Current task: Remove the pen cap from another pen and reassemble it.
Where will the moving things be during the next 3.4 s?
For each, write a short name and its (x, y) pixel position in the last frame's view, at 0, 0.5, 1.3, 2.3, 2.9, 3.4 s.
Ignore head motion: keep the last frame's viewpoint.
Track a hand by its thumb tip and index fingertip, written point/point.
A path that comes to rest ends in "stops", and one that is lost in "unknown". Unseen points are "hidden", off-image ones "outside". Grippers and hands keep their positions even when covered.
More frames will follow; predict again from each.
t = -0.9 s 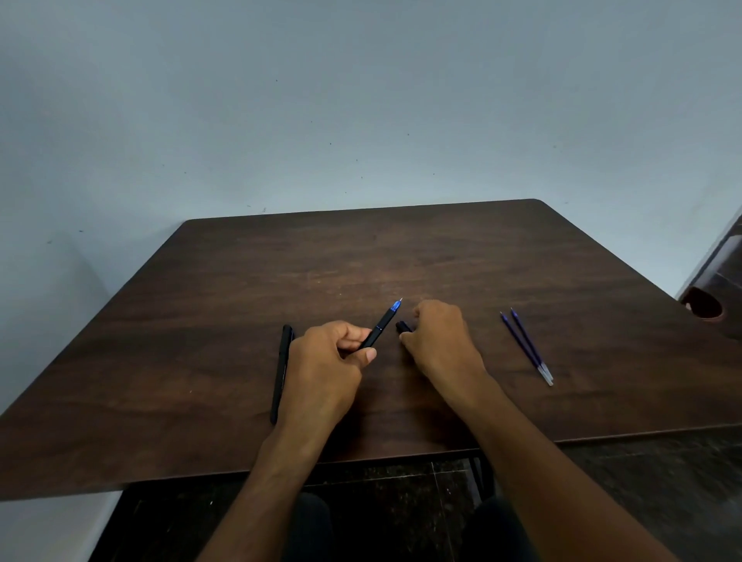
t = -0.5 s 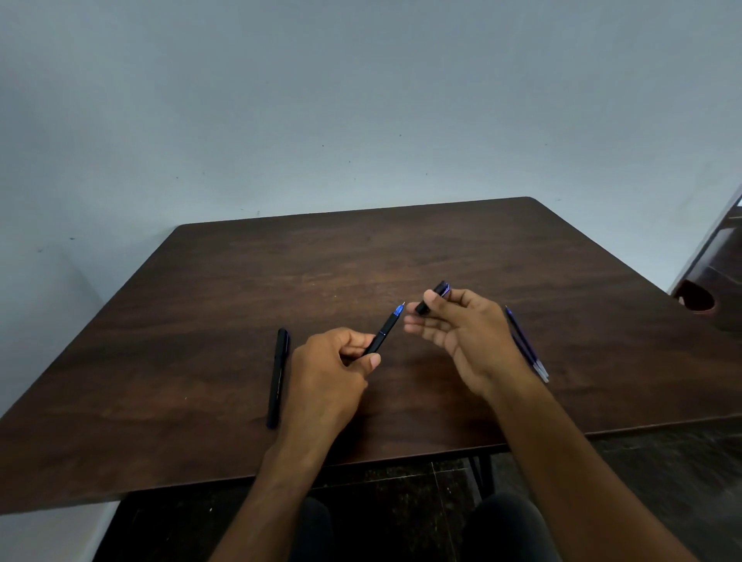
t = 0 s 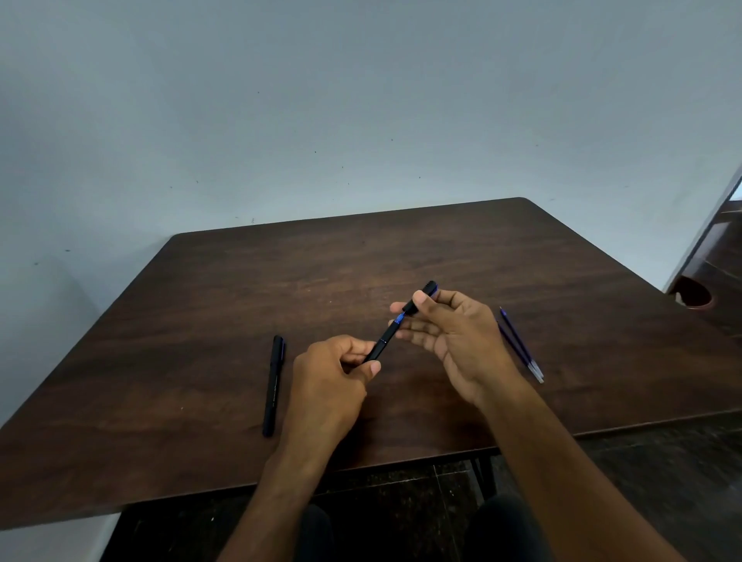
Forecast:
black pen with blue tip: (376, 350) (378, 347) (364, 349) (304, 382) (299, 386) (296, 385)
black pen cap with blue accent: (421, 298) (400, 313) (379, 321) (294, 350) stops
left hand: (375, 361)/(375, 341) (377, 355)/(388, 343) (357, 355)/(368, 348) (273, 359)/(273, 361) (274, 358)/(273, 360) (268, 348)/(274, 351)
right hand: (418, 297)/(414, 297) (394, 316)/(390, 320) (371, 323)/(368, 335) (280, 357)/(306, 362) (282, 353)/(298, 359) (280, 346)/(298, 361)

